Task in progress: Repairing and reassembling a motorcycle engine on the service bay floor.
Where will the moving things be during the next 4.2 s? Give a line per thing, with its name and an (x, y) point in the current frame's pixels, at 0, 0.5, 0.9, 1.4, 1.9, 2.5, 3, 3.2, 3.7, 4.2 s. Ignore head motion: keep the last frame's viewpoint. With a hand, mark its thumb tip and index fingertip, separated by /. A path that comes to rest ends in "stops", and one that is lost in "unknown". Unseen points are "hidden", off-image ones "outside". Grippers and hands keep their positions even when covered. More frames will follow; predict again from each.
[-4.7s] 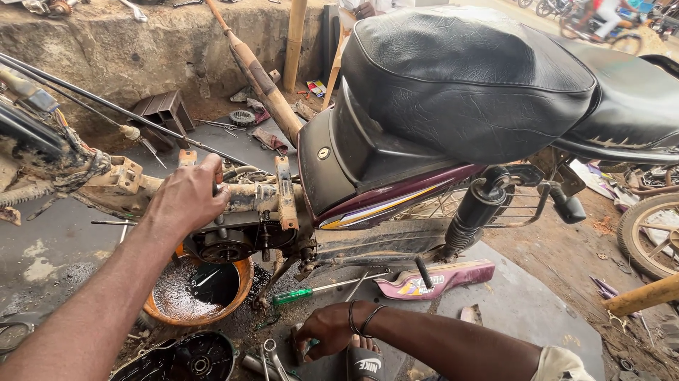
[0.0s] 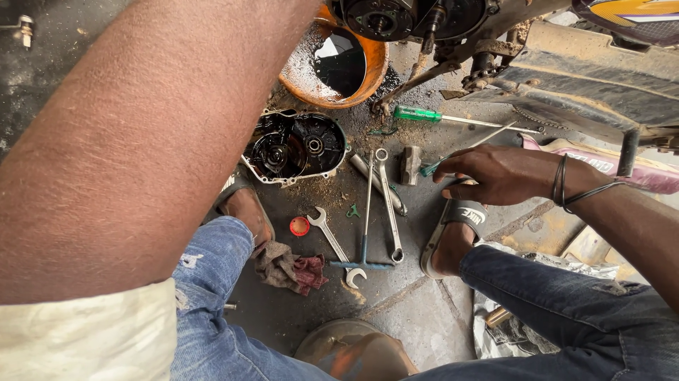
right hand: (443, 194)/(434, 179) (457, 208)/(444, 192) (458, 203)/(447, 185) (445, 197)/(436, 182) (436, 198)/(428, 185) (454, 178)/(440, 162) (455, 136)/(446, 118) outside outside unknown

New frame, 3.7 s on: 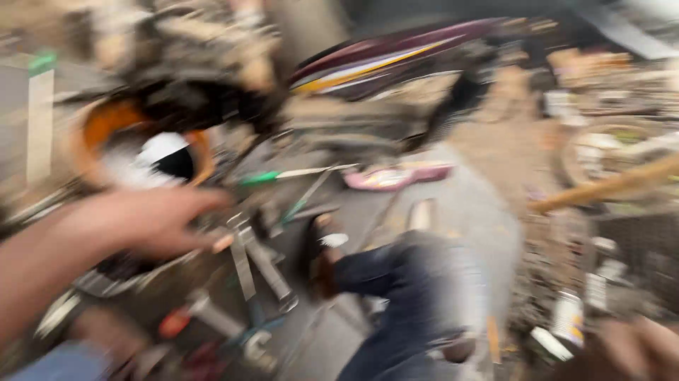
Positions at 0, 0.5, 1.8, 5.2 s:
left hand: (218, 249)/(222, 204) (189, 230)/(186, 188) (184, 255)/(179, 226) outside
right hand: (593, 279)/(570, 255) (432, 199)/(410, 188) (188, 140)/(175, 151) (174, 166)/(167, 169)

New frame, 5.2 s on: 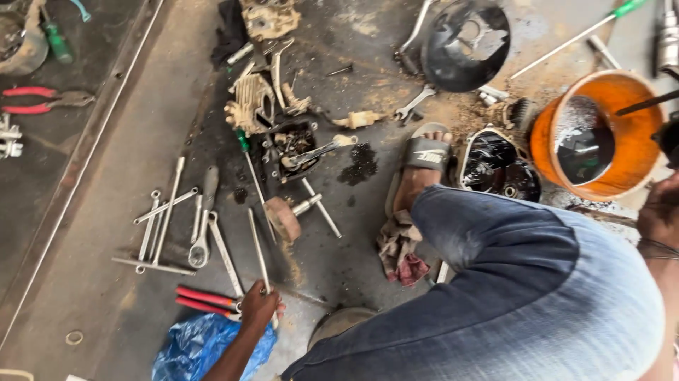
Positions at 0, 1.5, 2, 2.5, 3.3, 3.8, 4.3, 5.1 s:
sliding T-handle bar: (262, 265) hidden hidden hidden (395, 239) (356, 210) (458, 253) (436, 247)
right hand: outside/(670, 171) (628, 235)/(610, 228) (518, 236)/(526, 234) (509, 255)/(511, 245) (402, 259)/(396, 246) (403, 256)/(403, 242) (479, 242)/(434, 241) (438, 233)/(419, 236)

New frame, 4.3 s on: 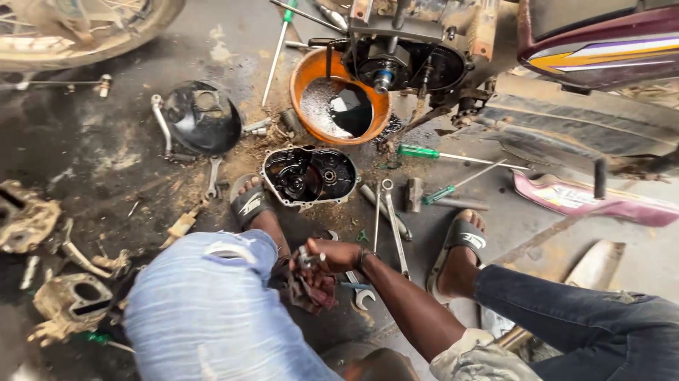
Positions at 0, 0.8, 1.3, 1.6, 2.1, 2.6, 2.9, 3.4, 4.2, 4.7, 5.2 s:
sliding T-handle bar: (311, 258) (313, 263) (329, 278) (338, 289) (335, 299) (340, 292) (329, 301) (328, 296) (319, 280) (339, 239) (345, 206)
left hand: (48, 342)/(51, 316) (372, 146)/(375, 138) (374, 138)/(377, 141) (382, 147)/(372, 133) (375, 144)/(373, 135) (369, 138)/(376, 134) (374, 136)/(377, 137) (375, 130)/(384, 136) (374, 123)/(383, 135) stops
right hand: (310, 240)/(293, 268) (302, 255)/(294, 270) (295, 265)/(291, 271) (303, 278)/(291, 279) (302, 286)/(292, 287) (302, 276)/(290, 279) (317, 300)/(303, 298) (330, 303)/(307, 298) (316, 258)/(297, 274) (341, 231)/(330, 233) (384, 189)/(375, 180)

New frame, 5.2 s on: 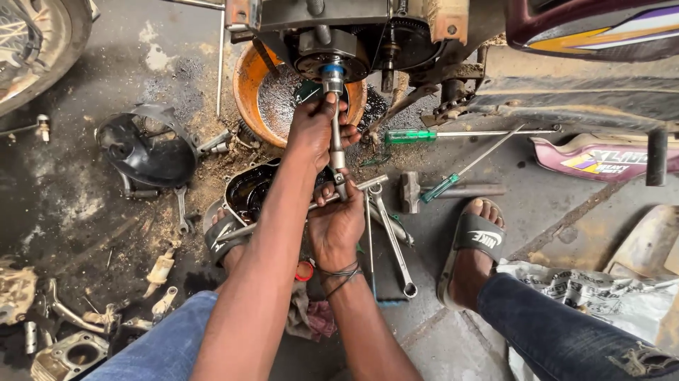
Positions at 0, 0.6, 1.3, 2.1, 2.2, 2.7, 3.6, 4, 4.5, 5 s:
sliding T-handle bar: (308, 207) (286, 190) (289, 191) (298, 181) (298, 178) (307, 184) (302, 184) (303, 181) (307, 184) (342, 181)
chrome socket extension bar: (335, 131) (338, 135) (337, 138) (344, 132) (343, 127) (342, 123) (339, 131) (338, 141) (341, 140) (348, 141)
left hand: (336, 95)/(346, 107) (342, 102)/(345, 114) (336, 123)/(310, 137) (287, 187)/(265, 185) (285, 189)/(262, 187) (302, 191)/(288, 188) (352, 89)/(339, 103) (355, 93)/(348, 106) (351, 89)/(342, 88) (356, 86)/(350, 95)
right hand: (352, 180)/(341, 171) (356, 174)/(340, 173) (360, 160)/(347, 141) (371, 152)/(352, 156) (368, 145)/(351, 139) (342, 147)/(333, 139) (340, 153)/(330, 146) (371, 159)/(341, 143) (386, 160)/(356, 177) (445, 155)/(403, 175)

